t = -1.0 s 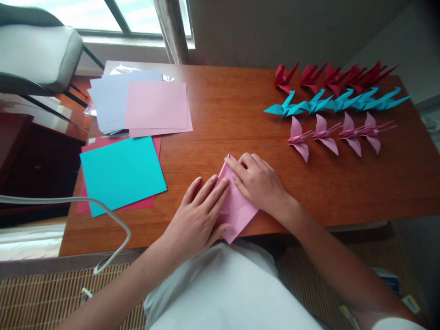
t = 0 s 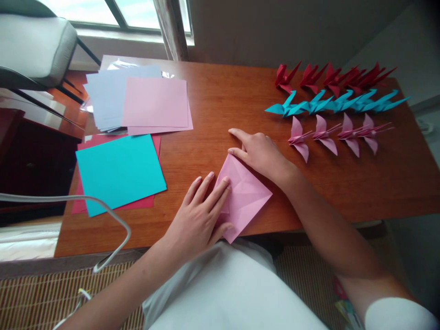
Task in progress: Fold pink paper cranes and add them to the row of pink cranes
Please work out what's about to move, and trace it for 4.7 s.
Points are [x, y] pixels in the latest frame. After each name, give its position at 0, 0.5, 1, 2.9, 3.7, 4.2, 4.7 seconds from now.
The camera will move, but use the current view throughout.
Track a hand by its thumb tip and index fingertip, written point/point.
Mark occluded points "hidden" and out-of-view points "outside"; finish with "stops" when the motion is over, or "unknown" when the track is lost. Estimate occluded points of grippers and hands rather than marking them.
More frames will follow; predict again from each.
creased pink origami paper: [238, 197] [238, 197] [239, 198] [238, 196] [221, 196] [232, 197] [234, 188]
left hand: [233, 226]/[231, 187] [234, 226]/[232, 187] [235, 226]/[231, 187] [231, 220]/[232, 186] [195, 175]/[199, 167] [194, 179]/[197, 165] [188, 179]/[193, 171]
right hand: [230, 150]/[229, 132] [227, 157]/[229, 135] [218, 176]/[215, 144] [231, 135]/[227, 129] [253, 190]/[252, 176] [262, 181]/[262, 173] [271, 228]/[261, 171]

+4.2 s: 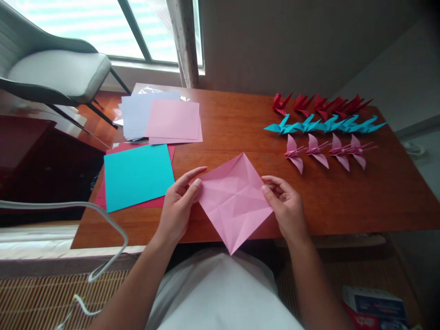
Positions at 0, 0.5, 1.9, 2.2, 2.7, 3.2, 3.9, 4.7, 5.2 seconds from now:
creased pink origami paper: [234, 199] [237, 190] [241, 199] [244, 197] [247, 194] [243, 188] [243, 191] [238, 187] [237, 188]
left hand: [203, 180]/[205, 170] [198, 181]/[202, 174] [209, 185]/[209, 170] [211, 187]/[210, 172] [211, 189]/[210, 173] [209, 188]/[209, 174] [210, 186]/[209, 171] [245, 204]/[238, 194] [245, 205]/[237, 198]
right hand: [261, 187]/[261, 180] [268, 224]/[260, 177] [246, 229]/[250, 185] [256, 228]/[252, 188] [259, 221]/[262, 180] [255, 197]/[266, 169] [258, 222]/[261, 180] [250, 228]/[259, 179] [250, 226]/[259, 181]

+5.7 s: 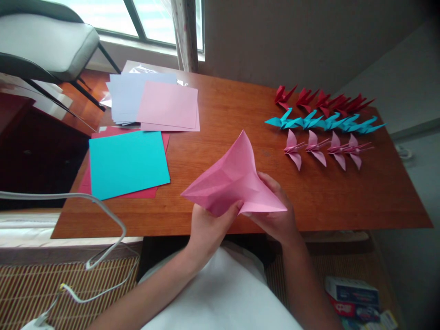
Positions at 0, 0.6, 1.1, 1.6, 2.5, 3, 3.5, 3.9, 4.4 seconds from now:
left hand: [243, 200]/[232, 195] [242, 200]/[234, 206] [242, 200]/[232, 204] [242, 199]/[232, 205] [243, 198]/[232, 209] [241, 199]/[232, 201] [241, 199]/[232, 203] [243, 199]/[234, 200] [243, 201]/[238, 201]
right hand: [240, 214]/[253, 176] [247, 201]/[263, 175] [253, 200]/[268, 175] [260, 198]/[269, 172] [266, 199]/[280, 178] [270, 199]/[289, 180] [275, 198]/[293, 185] [259, 200]/[267, 175] [251, 199]/[255, 173]

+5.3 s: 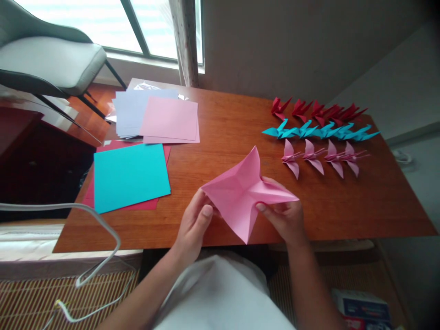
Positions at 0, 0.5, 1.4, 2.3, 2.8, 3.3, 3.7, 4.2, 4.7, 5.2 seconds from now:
creased pink origami paper: [243, 192] [240, 198] [237, 208] [240, 202] [238, 202] [237, 204] [237, 203] [235, 207] [236, 212] [237, 217]
left hand: [208, 204]/[220, 185] [222, 219]/[223, 181] [232, 229]/[229, 184] [227, 215]/[229, 186] [227, 209]/[226, 187] [226, 211]/[228, 191] [227, 213]/[230, 192] [228, 214]/[232, 202] [226, 216]/[228, 191] [229, 217]/[233, 212]
right hand: [254, 205]/[262, 181] [249, 210]/[253, 187] [243, 221]/[244, 192] [246, 214]/[250, 189] [244, 220]/[248, 185] [244, 220]/[249, 188] [243, 214]/[244, 195] [243, 212]/[242, 203] [245, 214]/[247, 189] [244, 216]/[242, 211]

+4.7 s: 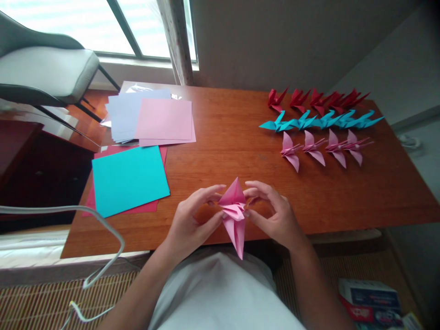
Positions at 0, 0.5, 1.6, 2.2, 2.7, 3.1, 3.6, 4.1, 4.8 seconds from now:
creased pink origami paper: [234, 210] [237, 215] [231, 203] [235, 197] [235, 197] [235, 199] stops
left hand: [225, 214]/[225, 189] [228, 215]/[231, 210] [229, 206]/[228, 206] [236, 210]/[232, 193] [232, 208]/[230, 202] [240, 221]/[245, 206] [240, 217]/[246, 205] [229, 209]/[241, 190] [230, 206]/[238, 187]
right hand: [244, 211]/[245, 186] [243, 213]/[241, 209] [239, 213]/[243, 213] [242, 204]/[245, 194] [240, 205]/[240, 197] [242, 211]/[243, 203] [236, 212]/[236, 195] [262, 194]/[256, 195] [255, 193]/[250, 193]

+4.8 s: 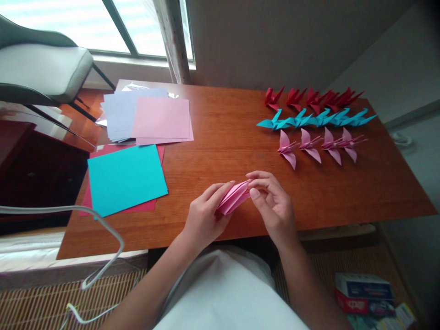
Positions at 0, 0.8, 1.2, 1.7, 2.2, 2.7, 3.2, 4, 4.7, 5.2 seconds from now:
left hand: [228, 204]/[236, 185] [222, 202]/[232, 180] [222, 201]/[232, 179] [223, 200]/[231, 182] [220, 201]/[230, 182] [221, 202]/[232, 183] [222, 201]/[233, 184] [230, 209]/[242, 192] stops
right hand: [253, 190]/[248, 190] [247, 193]/[248, 191] [248, 189]/[249, 189] [249, 186]/[248, 188] [249, 186]/[251, 187] [251, 188]/[254, 189] [256, 182]/[255, 183] [259, 183]/[259, 186] [254, 186]/[256, 191] [254, 193]/[252, 190]

